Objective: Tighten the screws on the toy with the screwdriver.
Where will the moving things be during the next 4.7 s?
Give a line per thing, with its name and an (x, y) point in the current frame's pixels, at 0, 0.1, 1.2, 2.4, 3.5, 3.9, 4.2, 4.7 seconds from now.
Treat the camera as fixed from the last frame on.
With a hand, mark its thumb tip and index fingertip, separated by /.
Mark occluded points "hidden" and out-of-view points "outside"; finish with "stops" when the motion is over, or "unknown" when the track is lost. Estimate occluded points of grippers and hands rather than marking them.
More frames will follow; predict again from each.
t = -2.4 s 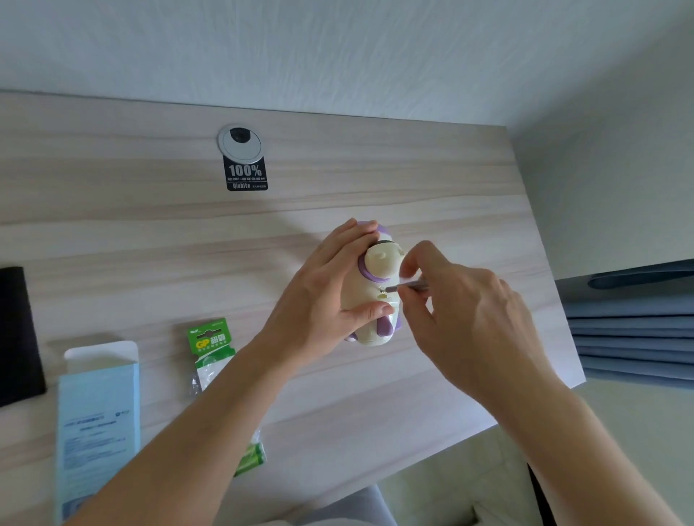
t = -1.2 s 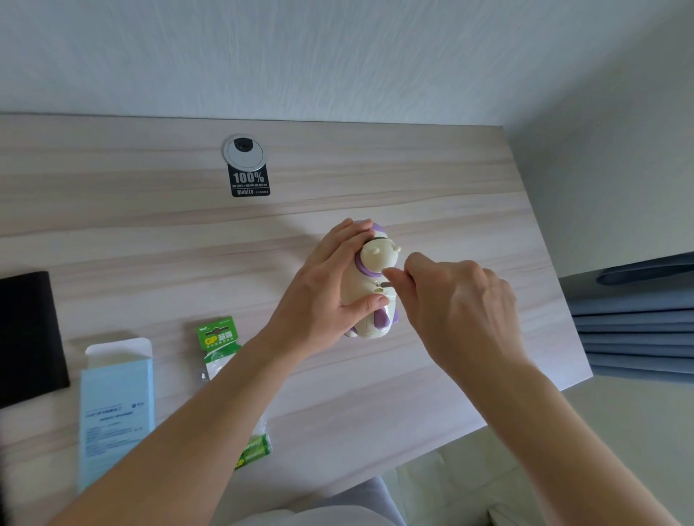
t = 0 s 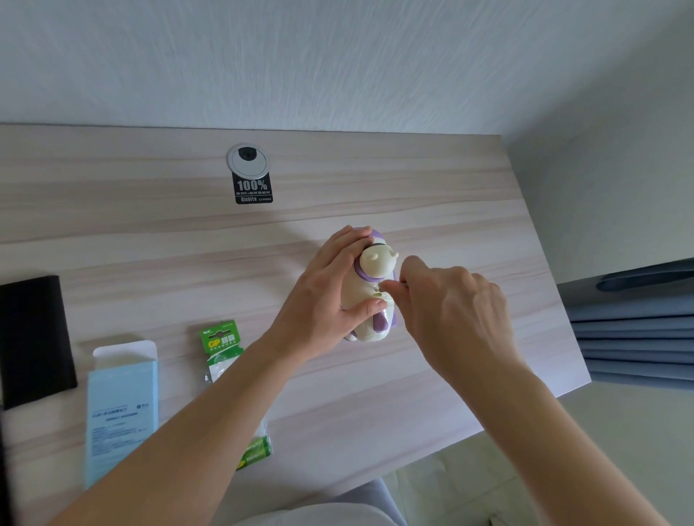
silver screwdriver: (388, 288) (388, 288) (411, 286) (402, 284) (449, 298) (473, 286) (514, 302) (526, 363)
left hand: (381, 300)/(373, 243) (381, 300)/(373, 243) (383, 301)/(371, 243) (382, 300)/(370, 241) (393, 315)/(369, 236) (448, 287)/(439, 272) (487, 297)/(501, 297) (529, 356)/(524, 353)
right hand: (400, 311)/(427, 301) (395, 300)/(433, 302) (389, 285)/(425, 300) (391, 285)/(418, 296) (445, 288)/(437, 311) (483, 297)/(467, 310) (517, 308)/(495, 328) (509, 371)/(516, 390)

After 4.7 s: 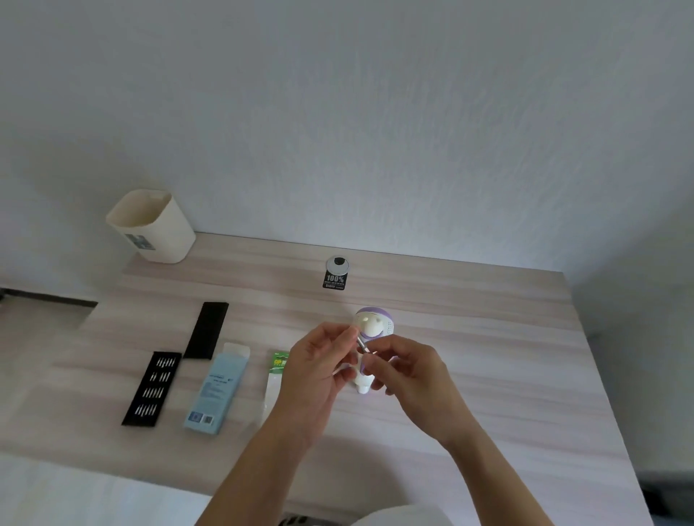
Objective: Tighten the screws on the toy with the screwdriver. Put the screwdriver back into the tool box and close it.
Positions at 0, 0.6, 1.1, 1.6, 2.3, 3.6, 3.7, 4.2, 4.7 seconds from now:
silver screwdriver: (367, 349) (312, 366) (217, 393) (151, 388) (168, 375) stops
left hand: (357, 336)/(360, 339) (260, 334)/(266, 337) (164, 411)/(173, 411) (102, 390)/(105, 388) (145, 376)/(143, 378) (154, 374)/(145, 379) (155, 373)/(145, 380) (163, 376)/(142, 381) (163, 379)/(138, 387)
right hand: (367, 359)/(361, 364) (304, 365)/(304, 367) (209, 388)/(205, 391) (149, 372)/(151, 373) (167, 369)/(168, 371) (172, 371)/(171, 375) stops

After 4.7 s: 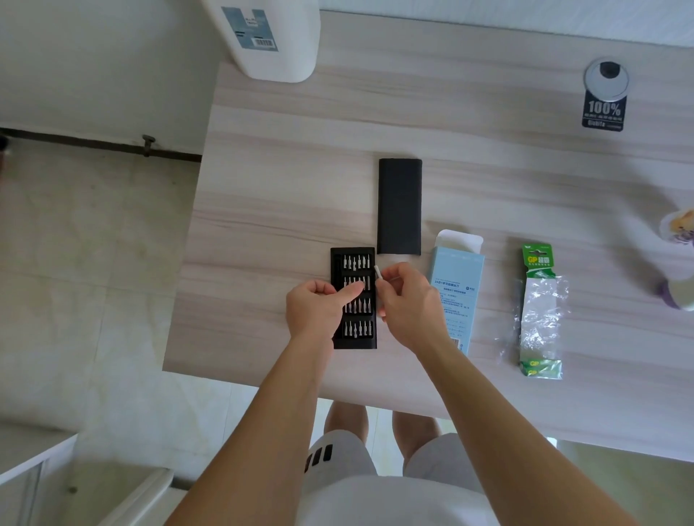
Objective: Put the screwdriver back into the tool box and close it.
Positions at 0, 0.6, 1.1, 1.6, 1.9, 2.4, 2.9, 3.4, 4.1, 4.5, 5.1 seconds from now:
silver screwdriver: (380, 277) (380, 278) (380, 278) (387, 303) (382, 306) (341, 304) (336, 278) (339, 279) (340, 287) (339, 278) (339, 273)
left hand: (363, 284)/(335, 298) (338, 290)/(329, 286) (347, 319)/(349, 286) (349, 326)/(349, 284) (347, 317)/(344, 303) (347, 314)/(342, 314) (333, 288)/(330, 284) (341, 291)/(336, 287) (337, 310)/(332, 286) (336, 332)/(336, 292) (338, 337)/(334, 292)
right hand: (379, 277)/(379, 281) (380, 280)/(381, 285) (381, 280)/(381, 283) (382, 282)/(383, 285) (375, 288)/(378, 288) (339, 303)/(342, 301) (382, 275)/(390, 265) (370, 281)/(383, 265) (370, 280)/(379, 267) (364, 293)/(378, 246) (363, 291)/(377, 246)

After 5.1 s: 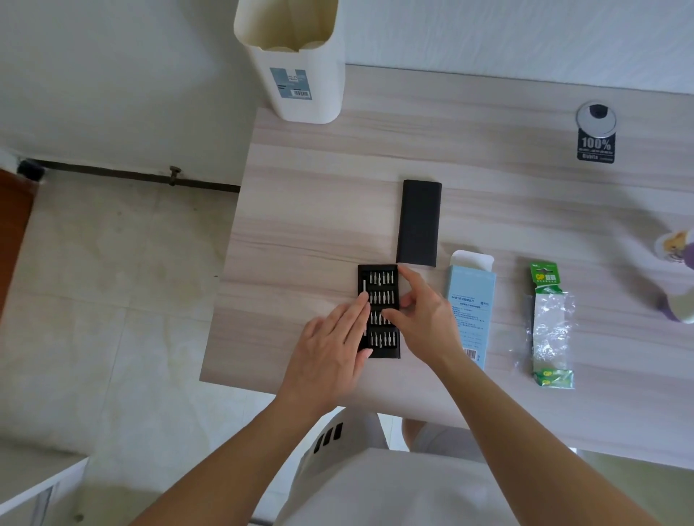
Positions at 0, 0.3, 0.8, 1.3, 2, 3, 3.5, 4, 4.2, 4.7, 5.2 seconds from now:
silver screwdriver: (364, 290) (365, 296) (364, 298) (347, 290) (322, 278) (579, 150) (632, 188) (600, 208) (597, 218) (610, 218) (605, 231)
black screwdriver bit tray: (380, 310) (379, 311) (379, 309) (377, 288) (340, 291) outside outside outside outside outside outside
black tool case sleeve: (420, 222) (420, 222) (420, 222) (419, 217) (409, 216) (620, 328) (667, 363) (636, 380) (629, 383) (633, 381) (631, 392)
left hand: (364, 349)/(360, 308) (361, 348)/(359, 309) (390, 301)/(345, 281) (394, 304)/(353, 274) (352, 278)/(341, 270) (636, 183)/(635, 148) outside (651, 287)/(674, 231) (646, 295)/(662, 246) (663, 300)/(659, 254) (646, 356)/(632, 291)
right hand: (386, 306)/(398, 265) (385, 306)/(396, 266) (421, 250)/(438, 243) (402, 234)/(445, 230) (399, 235)/(422, 227) (613, 337)/(599, 336) (644, 367)/(625, 361) (614, 379)/(603, 380) (606, 385)/(592, 380) (605, 408)/(629, 395) (614, 387)/(614, 357)

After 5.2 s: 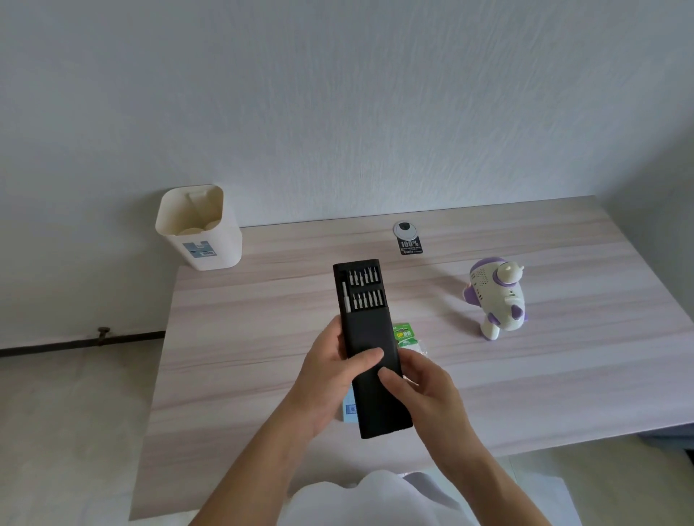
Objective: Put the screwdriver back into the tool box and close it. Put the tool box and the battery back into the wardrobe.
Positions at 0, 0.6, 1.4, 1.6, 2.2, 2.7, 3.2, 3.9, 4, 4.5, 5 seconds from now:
black tool case sleeve: (377, 372) (362, 365) (314, 334) (318, 330) (325, 339) (335, 387) (357, 383) (355, 380) (358, 380) (362, 380) (367, 380)
light blue cardboard box: (349, 406) (349, 406) (349, 406) (349, 406) (349, 406) (349, 406) (349, 406) (349, 406) (349, 406) (372, 357) (367, 341)
green battery pack: (409, 342) (409, 342) (409, 342) (409, 342) (409, 342) (409, 342) (409, 342) (416, 364) (418, 364) (401, 355) (402, 354)
left hand: (382, 352)/(375, 322) (366, 347)/(362, 330) (316, 341)/(308, 328) (319, 334)/(313, 326) (320, 336)/(322, 331) (334, 382)/(330, 380) (360, 376)/(350, 384) (371, 382)/(340, 378) (374, 381)/(342, 377) (370, 375)/(349, 372) (377, 379)/(361, 376)
right hand: (382, 375)/(375, 358) (370, 370)/(361, 361) (327, 344)/(324, 355) (328, 340)/(326, 350) (334, 345)/(331, 351) (423, 367)/(420, 370) (432, 380)/(444, 385) (412, 387)/(434, 383) (414, 387)/(427, 385) (396, 371)/(394, 373) (398, 372)/(393, 373)

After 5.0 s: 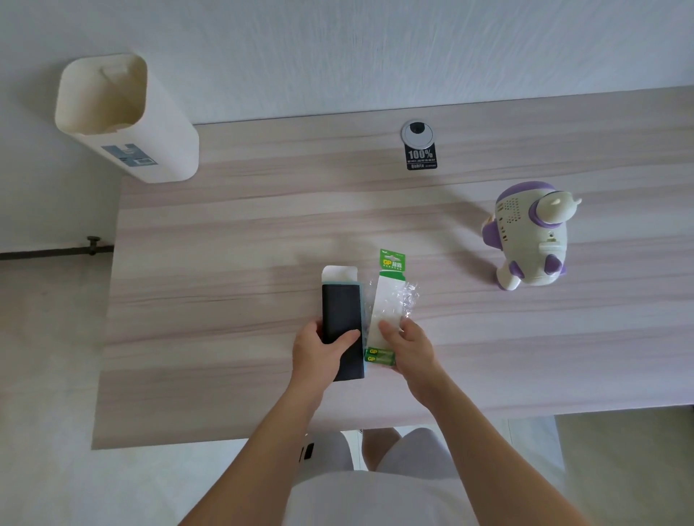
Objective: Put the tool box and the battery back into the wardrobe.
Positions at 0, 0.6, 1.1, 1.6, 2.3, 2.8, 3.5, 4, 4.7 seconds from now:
black tool case sleeve: (343, 331) (334, 309) (288, 294) (196, 352) outside outside outside outside outside
light blue cardboard box: (347, 284) (346, 277) (272, 285) (112, 393) outside outside hidden hidden hidden
green battery pack: (387, 307) (391, 277) (385, 266) (270, 297) outside outside outside outside hidden
left hand: (355, 331)/(338, 325) (345, 309)/(331, 293) (299, 292)/(289, 273) (206, 349)/(190, 325) outside outside outside outside outside
right hand: (382, 323)/(377, 322) (387, 299)/(378, 296) (384, 278)/(379, 282) (286, 305)/(297, 323) outside outside outside outside outside

